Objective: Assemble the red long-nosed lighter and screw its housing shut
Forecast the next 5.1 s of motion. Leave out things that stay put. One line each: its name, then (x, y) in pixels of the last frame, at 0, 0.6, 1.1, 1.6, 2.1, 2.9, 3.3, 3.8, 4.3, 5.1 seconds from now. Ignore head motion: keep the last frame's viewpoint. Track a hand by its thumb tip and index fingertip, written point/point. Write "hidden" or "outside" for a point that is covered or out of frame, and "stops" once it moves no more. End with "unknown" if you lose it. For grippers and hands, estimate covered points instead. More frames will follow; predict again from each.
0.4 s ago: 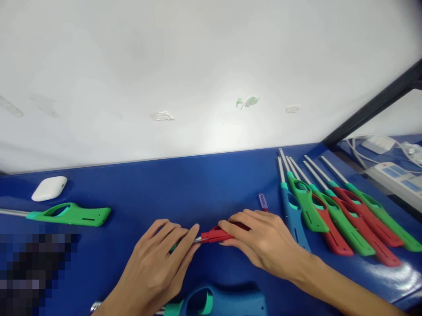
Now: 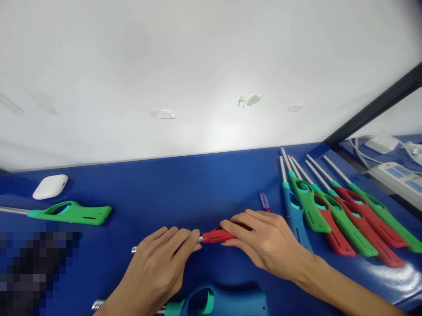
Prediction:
red long-nosed lighter: (207, 238) (206, 237) (207, 237) (208, 238) (207, 245) (213, 245) (214, 247) (215, 249) (214, 249) (218, 250)
left hand: (193, 241)/(201, 236) (193, 240)/(202, 233) (189, 238)/(202, 233) (186, 243)/(206, 230) (196, 245)/(206, 238) (200, 249)/(207, 243) (203, 249)/(208, 245) (200, 251)/(208, 246) (189, 253)/(209, 246) (208, 254)/(213, 248)
right hand: (227, 238)/(222, 226) (228, 238)/(221, 225) (228, 238)/(222, 226) (229, 239)/(220, 226) (224, 246)/(215, 229) (236, 242)/(217, 236) (233, 244)/(217, 237) (232, 251)/(219, 243) (220, 252)/(216, 242) (229, 251)/(216, 245)

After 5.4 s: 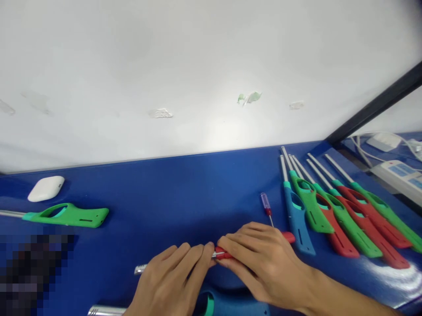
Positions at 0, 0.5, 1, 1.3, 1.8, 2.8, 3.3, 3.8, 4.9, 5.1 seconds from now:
left hand: (195, 263)/(213, 254) (201, 262)/(213, 252) (199, 263)/(214, 251) (205, 260)/(215, 249) (202, 262)/(217, 250) (208, 258)/(214, 252) (210, 258)/(212, 251) (205, 258)/(212, 252) (199, 258)/(210, 252) (201, 257)/(211, 252)
right hand: (223, 257)/(218, 253) (223, 256)/(214, 249) (219, 266)/(212, 246) (227, 250)/(212, 253) (226, 244)/(218, 260) (223, 257)/(216, 256) (234, 243)/(220, 242) (240, 249)/(219, 241) (241, 255)/(220, 247) (225, 248)/(217, 245)

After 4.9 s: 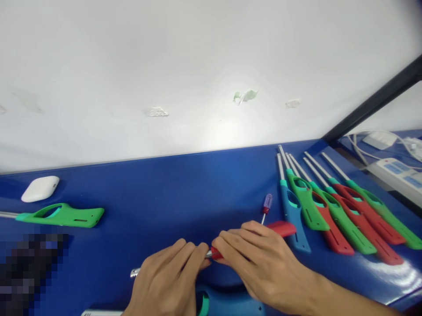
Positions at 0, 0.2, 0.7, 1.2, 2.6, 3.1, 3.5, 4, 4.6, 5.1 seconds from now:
red long-nosed lighter: (216, 253) (213, 251) (215, 254) (217, 244) (217, 250) (217, 252) stops
left hand: (193, 256)/(205, 251) (196, 255)/(206, 251) (194, 273)/(210, 252) (196, 250)/(206, 236) (200, 253)/(207, 253) (198, 255)/(208, 249) (199, 258)/(209, 249) (207, 256)/(208, 249) (208, 256)/(210, 248) (207, 259)/(210, 252)
right hand: (234, 254)/(215, 246) (220, 247)/(212, 244) (224, 250)/(217, 254) (222, 241)/(215, 236) (224, 248)/(214, 243) (227, 249)/(215, 248) (223, 253)/(214, 250) (220, 255)/(216, 252) (221, 254)/(219, 251) (223, 251)/(216, 252)

